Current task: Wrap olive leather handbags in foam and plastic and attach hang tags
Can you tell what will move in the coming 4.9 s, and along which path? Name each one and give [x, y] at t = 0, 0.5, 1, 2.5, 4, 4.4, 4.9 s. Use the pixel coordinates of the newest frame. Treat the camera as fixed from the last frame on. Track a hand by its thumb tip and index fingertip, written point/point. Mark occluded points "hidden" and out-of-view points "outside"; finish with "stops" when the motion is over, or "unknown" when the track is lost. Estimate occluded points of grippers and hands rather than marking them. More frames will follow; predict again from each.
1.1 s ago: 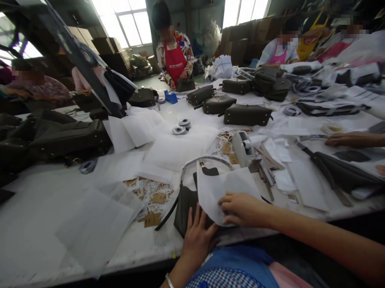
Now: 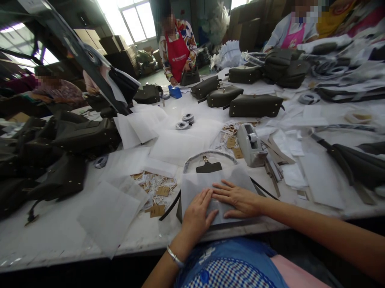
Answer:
white foam sheet: [215, 196] [217, 197] [217, 196] [214, 190] [222, 201] [223, 199] [219, 203]
left hand: [217, 210]/[214, 190] [216, 210]/[213, 191] [218, 212]/[218, 196] [205, 184]/[203, 182] [221, 214]/[218, 192] [221, 215]/[219, 193] [221, 215]/[216, 195]
right hand: [226, 218]/[210, 196] [226, 213]/[218, 205] [225, 206]/[216, 200] [223, 182]/[224, 179] [220, 184]/[226, 183] [208, 162]/[205, 157] [229, 198]/[215, 200]

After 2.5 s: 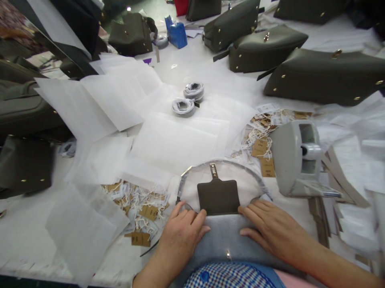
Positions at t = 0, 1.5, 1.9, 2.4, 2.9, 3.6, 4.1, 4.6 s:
white foam sheet: [224, 242] [233, 253] [235, 254] [229, 267] [226, 259] [229, 267] [229, 260] [229, 254]
left hand: [210, 226]/[206, 216] [230, 285]/[229, 240] [229, 281]/[230, 241] [230, 282]/[226, 245] outside/[233, 282] outside/[234, 286] unknown
right hand: [240, 230]/[240, 216] [231, 219]/[240, 214] [218, 185]/[215, 174] [249, 269]/[226, 271] [240, 258]/[221, 252] [242, 267]/[234, 259] outside outside

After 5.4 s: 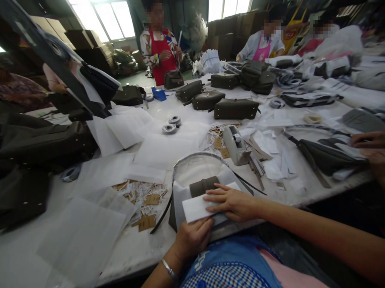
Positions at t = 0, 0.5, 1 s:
olive leather handbag: [208, 200] [205, 204] [213, 194]
white foam sheet: [209, 203] [207, 208] [217, 197]
folded white foam strip: [211, 203] [217, 203] [219, 200]
left hand: [208, 230]/[216, 221] [221, 217]/[220, 197] [224, 221]/[223, 199]
right hand: [228, 214]/[208, 213] [249, 202]/[238, 198] outside

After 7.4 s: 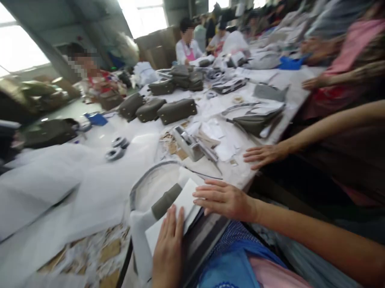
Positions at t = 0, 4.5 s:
olive leather handbag: [171, 216] [157, 208]
white foam sheet: [171, 220] [144, 212]
folded white foam strip: [173, 214] [143, 209]
left hand: [172, 238]/[181, 212] [161, 223]/[148, 215]
right hand: [206, 211]/[194, 203] [222, 148]/[220, 151]

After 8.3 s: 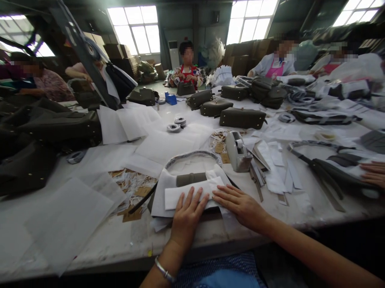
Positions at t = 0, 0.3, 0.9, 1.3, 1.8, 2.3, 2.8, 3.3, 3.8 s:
left hand: [201, 208]/[209, 195] [218, 218]/[211, 198] [220, 211]/[216, 192] [224, 210]/[218, 191] [225, 214]/[219, 192] [222, 209]/[220, 193] [219, 208]/[220, 192] stops
right hand: [231, 204]/[212, 197] [229, 209]/[214, 201] [233, 217]/[217, 199] [234, 210]/[219, 204] [235, 210]/[221, 199] [230, 208]/[221, 199] [246, 226]/[236, 216] [242, 237]/[236, 236] [243, 231]/[231, 223]

